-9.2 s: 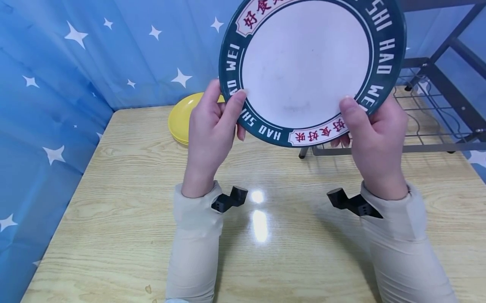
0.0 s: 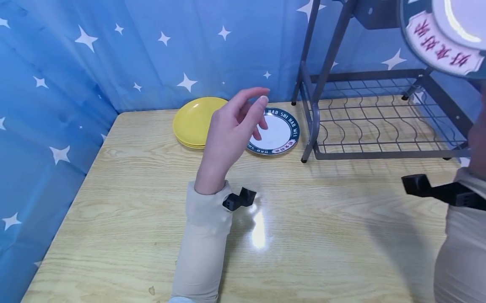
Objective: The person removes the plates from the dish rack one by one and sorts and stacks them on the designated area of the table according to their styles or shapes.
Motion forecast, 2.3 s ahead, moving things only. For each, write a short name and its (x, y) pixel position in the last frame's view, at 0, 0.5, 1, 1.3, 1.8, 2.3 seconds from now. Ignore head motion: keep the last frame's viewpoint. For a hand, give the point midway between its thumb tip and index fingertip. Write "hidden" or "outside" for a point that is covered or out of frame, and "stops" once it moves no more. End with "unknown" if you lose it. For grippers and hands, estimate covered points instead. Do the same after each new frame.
white plate with green lettered rim: hidden hidden (377, 50) (354, 59) (336, 64) (336, 64)
left hand: (274, 98) (286, 100) (293, 103) (294, 107) (285, 103) (284, 101)

